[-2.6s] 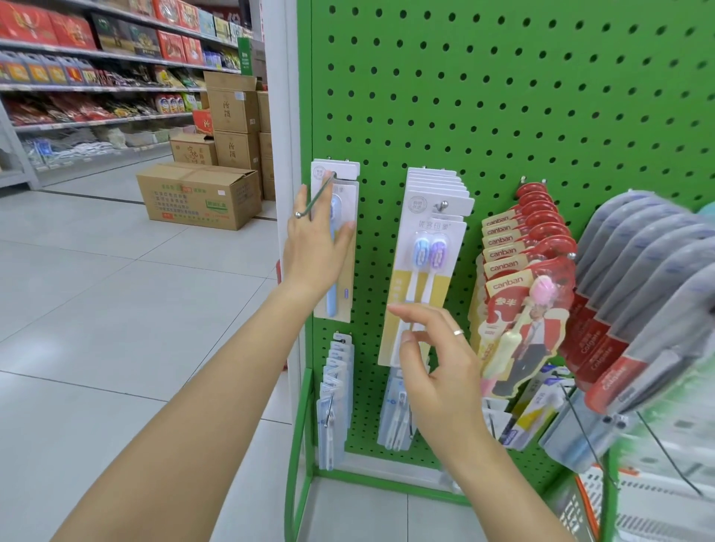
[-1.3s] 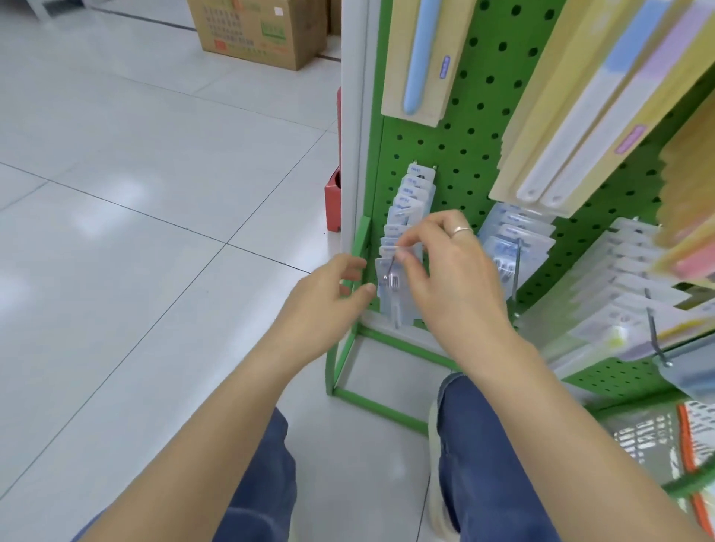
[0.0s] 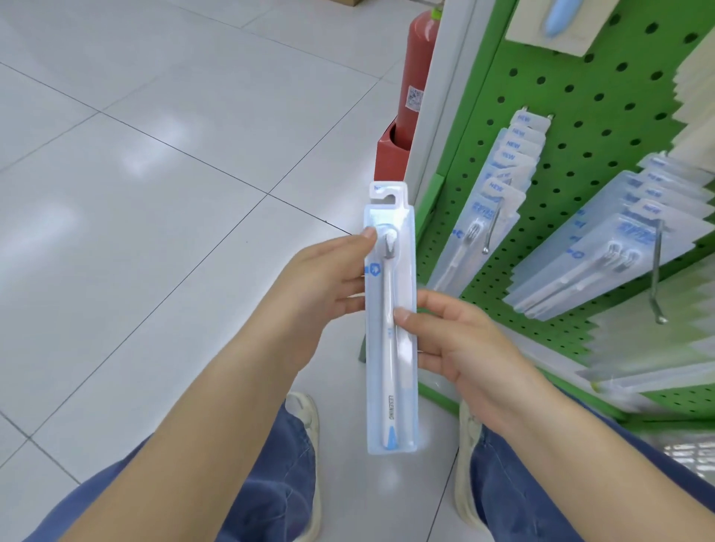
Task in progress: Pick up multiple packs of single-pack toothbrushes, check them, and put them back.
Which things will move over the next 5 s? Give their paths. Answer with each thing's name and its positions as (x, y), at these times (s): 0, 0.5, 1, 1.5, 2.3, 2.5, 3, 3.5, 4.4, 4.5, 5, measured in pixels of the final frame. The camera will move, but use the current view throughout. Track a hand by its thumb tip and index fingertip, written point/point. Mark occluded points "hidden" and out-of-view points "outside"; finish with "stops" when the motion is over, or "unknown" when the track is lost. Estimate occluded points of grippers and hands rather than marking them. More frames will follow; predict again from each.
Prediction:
light blue single toothbrush pack: (391, 324) (385, 299) (394, 291) (384, 288) (386, 253) (353, 230) (373, 219) (370, 202) (363, 247) (367, 261) (362, 278)
left hand: (376, 238)/(396, 252) (358, 226)/(383, 222) (358, 215)/(352, 215) (364, 232)/(368, 229) (372, 233)/(381, 236) (371, 243)/(385, 235) (373, 229)/(390, 208) (395, 254)/(393, 200) (350, 188)/(371, 207) (359, 191)/(366, 206) (405, 213)/(388, 190)
right hand: (391, 316)/(375, 304) (384, 321)/(371, 297) (390, 309)/(382, 283) (392, 299)/(370, 302) (404, 293)/(379, 254) (383, 314)/(378, 254) (392, 309)/(372, 297) (398, 299)/(373, 294) (375, 318)/(356, 300) (375, 324)/(358, 309) (433, 301)/(430, 314)

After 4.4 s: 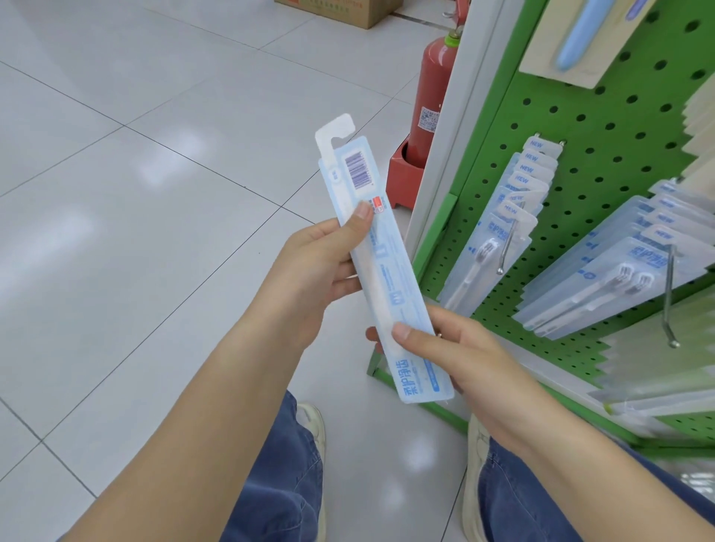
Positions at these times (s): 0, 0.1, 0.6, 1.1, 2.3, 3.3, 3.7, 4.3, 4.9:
light blue single toothbrush pack: (383, 266) (387, 279) (385, 296) (463, 339) (484, 299) (490, 292) stops
light blue single toothbrush pack: (480, 263) (480, 263) (480, 263) (480, 263) (514, 298) (415, 353) (427, 321) (429, 313) (415, 326)
left hand: (371, 209)/(390, 227) (380, 213)/(385, 226) (424, 234)/(408, 212) (471, 340)/(488, 313) (485, 313)/(487, 280) (433, 343)/(440, 324) (418, 238)/(399, 238) (410, 233)/(404, 259) (367, 214)/(387, 245)
right hand: (392, 334)/(374, 316) (392, 340)/(376, 325) (450, 320)/(446, 332) (546, 258)/(526, 271) (533, 284)/(553, 284) (493, 307)/(471, 307) (426, 327)/(421, 315) (428, 327)/(415, 316) (432, 323)/(407, 312)

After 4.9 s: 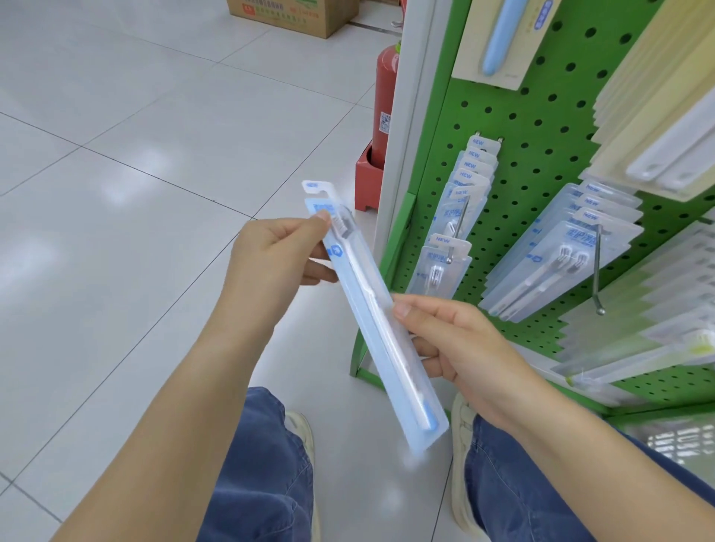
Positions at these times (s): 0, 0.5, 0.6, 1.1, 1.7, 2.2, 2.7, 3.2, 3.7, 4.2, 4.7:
light blue single toothbrush pack: (378, 318) (357, 288) (361, 282) (360, 275) (352, 290) (366, 276) (358, 285) (375, 296) (464, 336) (484, 283) (462, 292)
left hand: (322, 216)/(343, 245) (292, 189)/(317, 228) (307, 191)/(330, 228) (327, 194)/(327, 227) (341, 204)/(334, 223) (373, 245)/(360, 214) (343, 190)/(364, 222) (381, 264)/(377, 212) (499, 337)/(482, 299) (445, 232)/(461, 246) (451, 234)/(456, 243)
right hand: (388, 313)/(368, 306) (384, 334)/(361, 292) (380, 326)/(359, 292) (395, 303)/(361, 291) (367, 362)/(350, 338) (377, 337)/(361, 326) (377, 353)/(356, 338) (394, 358)/(369, 349) (509, 261)/(476, 271) (509, 245)/(482, 246) (469, 243)/(457, 235)

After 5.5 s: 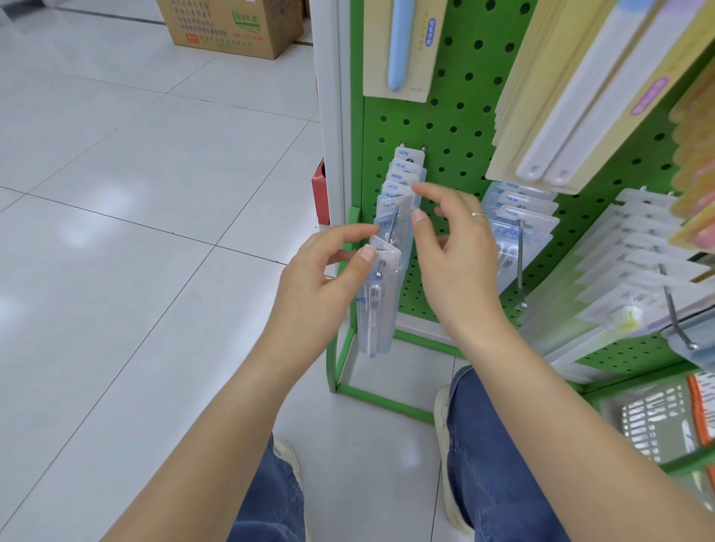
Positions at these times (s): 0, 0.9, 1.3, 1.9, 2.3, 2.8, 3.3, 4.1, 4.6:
light blue single toothbrush pack: (392, 219) (393, 229) (415, 305) (369, 356) (334, 290) (325, 281) (330, 281) (316, 294) (295, 282)
left hand: (370, 245)/(383, 226) (368, 246)/(381, 224) (368, 248)/(380, 224) (354, 260)/(366, 280) (312, 253)/(319, 244) (281, 221)/(263, 226) (285, 228)/(289, 262) (283, 239)/(298, 188) (235, 203)/(260, 197)
right hand: (421, 210)/(411, 183) (405, 208)/(407, 216) (442, 298)/(435, 273) (425, 246)/(425, 257) (377, 253)/(370, 281) (336, 304)/(326, 291) (343, 299)/(331, 286) (324, 310)/(292, 308) (314, 314)/(287, 322)

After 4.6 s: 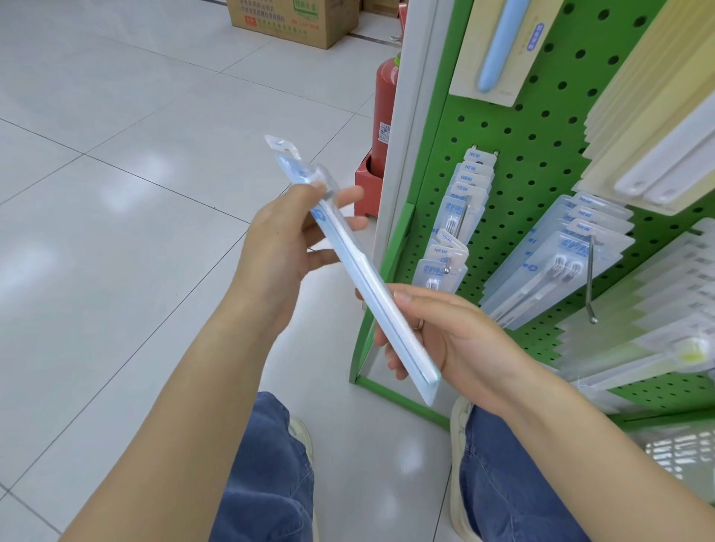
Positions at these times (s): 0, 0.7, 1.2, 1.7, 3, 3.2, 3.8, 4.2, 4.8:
light blue single toothbrush pack: (360, 268) (354, 252) (346, 241) (340, 240) (344, 293) (362, 301) (404, 305) (489, 368) (489, 303)
left hand: (322, 184)/(346, 181) (376, 232)/(363, 185) (337, 187)/(339, 199) (346, 215)/(338, 201) (313, 182)/(340, 201) (325, 189)/(355, 211) (389, 236)/(391, 223) (524, 352)/(505, 321) (467, 274)/(486, 236)
right hand: (385, 300)/(354, 304) (376, 304)/(356, 284) (400, 285)/(341, 303) (374, 323)/(355, 320) (367, 350)/(350, 343) (378, 327)/(359, 319) (402, 329)/(372, 329) (513, 271)/(502, 264) (502, 287)/(493, 270)

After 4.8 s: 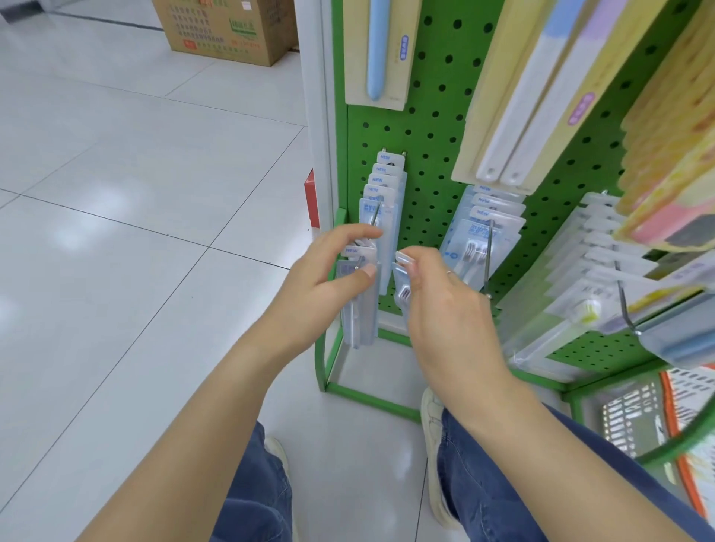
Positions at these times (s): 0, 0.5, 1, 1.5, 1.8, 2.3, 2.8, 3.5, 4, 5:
light blue single toothbrush pack: (403, 293) (391, 277) (364, 241) hidden hidden hidden hidden hidden hidden hidden
light blue single toothbrush pack: (377, 212) (377, 212) (377, 212) (377, 212) (376, 225) (395, 281) (400, 391) (335, 328) (332, 288) (337, 310)
left hand: (374, 269)/(389, 231) (374, 269)/(367, 219) (369, 267)/(357, 195) (368, 267)/(371, 217) (364, 268)/(370, 219) (363, 274)/(368, 219) (354, 289)/(356, 202) (278, 252)/(294, 258) (298, 237)/(296, 278) (320, 261)/(319, 257)
right hand: (412, 276)/(403, 262) (392, 226)/(394, 235) (371, 223)/(367, 219) (389, 194)/(386, 177) (382, 193)/(374, 192) (407, 242)/(408, 237) (381, 280)/(378, 281) (326, 270)/(318, 281) (330, 279)/(309, 269) (315, 252)/(319, 253)

